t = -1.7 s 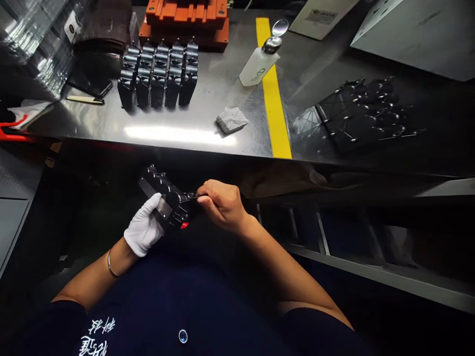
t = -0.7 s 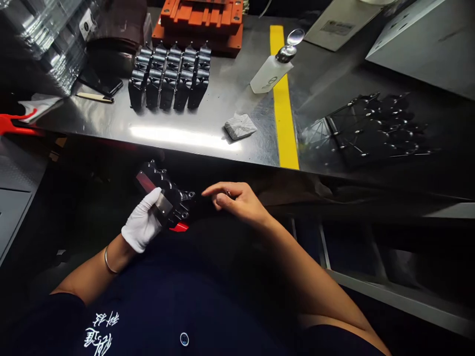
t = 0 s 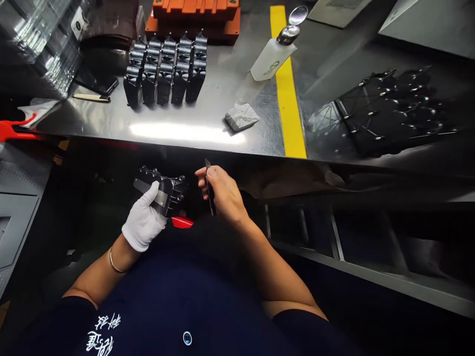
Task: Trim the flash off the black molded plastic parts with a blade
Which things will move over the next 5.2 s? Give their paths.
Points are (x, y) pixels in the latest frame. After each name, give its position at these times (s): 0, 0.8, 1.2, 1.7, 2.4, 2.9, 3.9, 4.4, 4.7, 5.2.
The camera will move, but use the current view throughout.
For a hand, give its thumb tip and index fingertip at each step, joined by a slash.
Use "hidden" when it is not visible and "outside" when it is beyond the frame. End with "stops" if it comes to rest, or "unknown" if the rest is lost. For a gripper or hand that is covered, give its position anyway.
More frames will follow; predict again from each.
black molded plastic part: (162, 192) (170, 195) (168, 196) (169, 196) (167, 194) (164, 194) (151, 189) (150, 190) (149, 190) (169, 197)
slim trimming blade: (210, 188) (196, 202) (198, 201) (202, 202) (201, 199) (211, 197) (195, 197) (219, 206) (217, 207) (232, 207)
left hand: (156, 188)/(163, 178) (161, 190)/(172, 178) (160, 191)/(168, 180) (164, 193)/(173, 182) (167, 192)/(173, 184) (168, 195)/(170, 192) (169, 194)/(162, 179) (172, 193)/(170, 188) (174, 196)/(169, 187) (179, 199)/(179, 188)
right hand: (202, 173)/(190, 178) (203, 194)/(194, 195) (201, 203)/(190, 200) (202, 204)/(192, 201) (201, 201)/(193, 200) (212, 195)/(201, 193) (196, 200)/(189, 197) (201, 199)/(196, 202) (197, 200)/(193, 204) (201, 218)/(208, 222)

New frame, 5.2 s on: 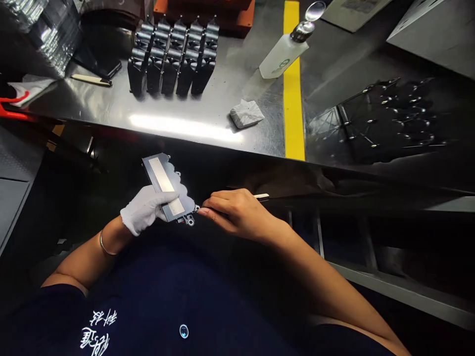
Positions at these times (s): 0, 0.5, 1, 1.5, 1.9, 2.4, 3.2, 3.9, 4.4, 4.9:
black molded plastic part: (169, 189) (170, 189) (171, 188) (176, 189) (177, 213) (177, 215) stops
slim trimming blade: (233, 202) (231, 201) (216, 212) (204, 205) (196, 200) (195, 208) (193, 201) (194, 211) (196, 210) (196, 214)
left hand: (180, 191)/(180, 180) (181, 191)/(182, 183) (172, 184)/(179, 184) (171, 179)/(170, 187) (181, 193)/(177, 201) (183, 196)/(178, 205) (180, 196)/(176, 204) (184, 195)/(175, 205) (183, 192)/(174, 202) (186, 197)/(177, 206)
right hand: (201, 212)/(206, 216) (199, 211)/(208, 219) (198, 226)/(194, 202) (199, 188)/(190, 179) (200, 203)/(185, 191) (200, 211)/(185, 200) (196, 202)/(192, 212) (198, 209)/(199, 223) (203, 209)/(196, 218) (202, 211)/(209, 229)

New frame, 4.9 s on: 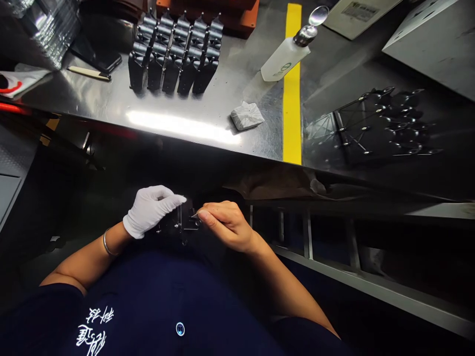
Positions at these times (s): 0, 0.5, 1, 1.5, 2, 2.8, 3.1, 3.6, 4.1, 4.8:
black molded plastic part: (178, 218) (181, 223) (178, 212) (178, 204) (173, 206) (177, 204) (185, 210) (184, 196) (239, 59) (225, 50)
black molded plastic part: (390, 126) (390, 126) (390, 126) (390, 126) (390, 126) (390, 126) (390, 126) (390, 126) (390, 126) (398, 130)
slim trimming blade: (195, 216) (202, 226) (203, 209) (203, 211) (222, 206) (197, 203) (204, 217) (207, 212) (305, 178) (428, 136)
left hand: (185, 198)/(176, 207) (187, 206)/(180, 212) (180, 188)/(175, 198) (179, 179)/(170, 195) (179, 175)/(170, 196) (177, 178)/(169, 194) (183, 185)/(176, 196) (177, 170)/(171, 185) (177, 162)/(174, 162) (175, 170)/(170, 171)
right hand: (201, 213)/(207, 231) (190, 240)/(211, 237) (191, 222)/(199, 215) (206, 210)/(204, 223) (205, 199)/(200, 205) (199, 207)/(200, 221) (206, 225)/(204, 239) (184, 225)/(195, 216) (244, 61)/(251, 70) (409, 138)/(429, 137)

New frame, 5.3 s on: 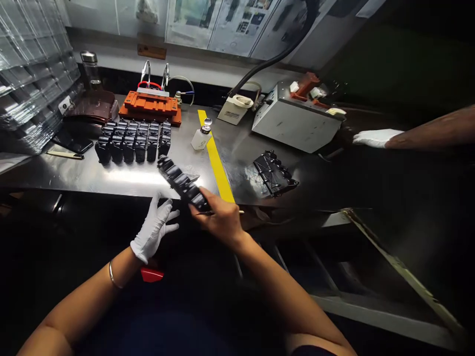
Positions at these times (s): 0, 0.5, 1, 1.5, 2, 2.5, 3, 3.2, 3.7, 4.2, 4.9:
black molded plastic part: (184, 185) (149, 216) (150, 217) (151, 216) (152, 214) (151, 215) (149, 218) (146, 214) (146, 213) (146, 211) (150, 215)
slim trimming blade: (237, 211) (197, 175) (197, 159) (219, 124) (189, 191) (182, 201) (174, 204) (167, 187) (175, 196) (184, 179) (180, 193)
folded grey-white wiping cloth: (186, 173) (184, 170) (190, 160) (211, 127) (173, 181) (165, 189) (151, 192) (151, 179) (156, 184) (181, 172) (181, 172)
left hand: (168, 204)/(162, 194) (133, 201)/(158, 212) (138, 202)/(157, 214) (138, 203)/(159, 213) (138, 204)/(160, 212) (138, 203)/(160, 210) (131, 201)/(157, 204) (130, 198)/(158, 209) (127, 198)/(156, 207) (143, 207)/(138, 195) (147, 211)/(141, 198)
right hand: (193, 206)/(196, 189) (190, 175)/(191, 168) (189, 162)/(195, 153) (208, 130)/(219, 126) (170, 196)/(170, 184) (167, 196)/(167, 183) (156, 201)/(152, 187) (154, 197)/(151, 184) (160, 193)/(159, 181) (183, 178)/(183, 181) (161, 186)/(165, 193)

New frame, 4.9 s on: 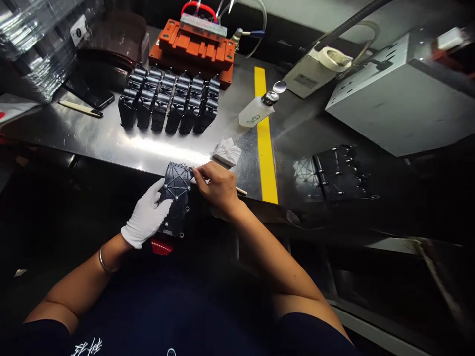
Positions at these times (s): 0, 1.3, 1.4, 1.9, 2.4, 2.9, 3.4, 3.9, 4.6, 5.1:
black molded plastic part: (175, 199) (175, 199) (175, 199) (175, 197) (172, 191) (172, 191) (172, 191) (172, 191) (166, 233) (147, 212)
slim trimming blade: (219, 181) (222, 187) (222, 184) (222, 181) (221, 190) (218, 182) (215, 182) (214, 198) (215, 223) (186, 263)
left hand: (175, 199)/(166, 178) (172, 200)/(172, 185) (172, 200)/(172, 185) (173, 198)/(172, 184) (170, 193)/(168, 178) (168, 193)/(168, 178) (169, 193)/(167, 177) (169, 193)/(169, 179) (134, 207)/(139, 192) (153, 225)/(152, 219)
right hand: (195, 168)/(198, 176) (195, 187)/(198, 193) (194, 188)/(198, 193) (194, 186)/(200, 191) (192, 178)/(199, 188) (192, 178)/(196, 185) (191, 180)/(195, 185) (191, 186)/(192, 194) (193, 223)/(191, 221) (187, 243)/(180, 240)

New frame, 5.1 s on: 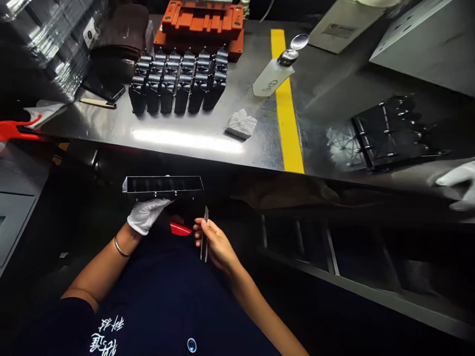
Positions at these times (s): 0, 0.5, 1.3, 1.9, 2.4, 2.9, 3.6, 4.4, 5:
black molded plastic part: (163, 187) (163, 196) (160, 187) (137, 171) (134, 172) (130, 173) (158, 177) (166, 215) (163, 227)
slim trimming blade: (205, 233) (183, 207) (216, 199) (184, 194) (183, 194) (190, 199) (194, 215) (215, 186) (207, 188)
left hand: (170, 198)/(168, 193) (155, 195)/(156, 184) (162, 201)/(159, 195) (160, 170)/(142, 159) unknown
right hand: (204, 214)/(198, 215) (184, 210)/(175, 202) (194, 199)/(196, 180) (186, 195)/(180, 191) (181, 196)/(178, 192) (190, 203)/(184, 197) (190, 217)/(184, 214) (209, 186)/(203, 182) (208, 188)/(201, 185)

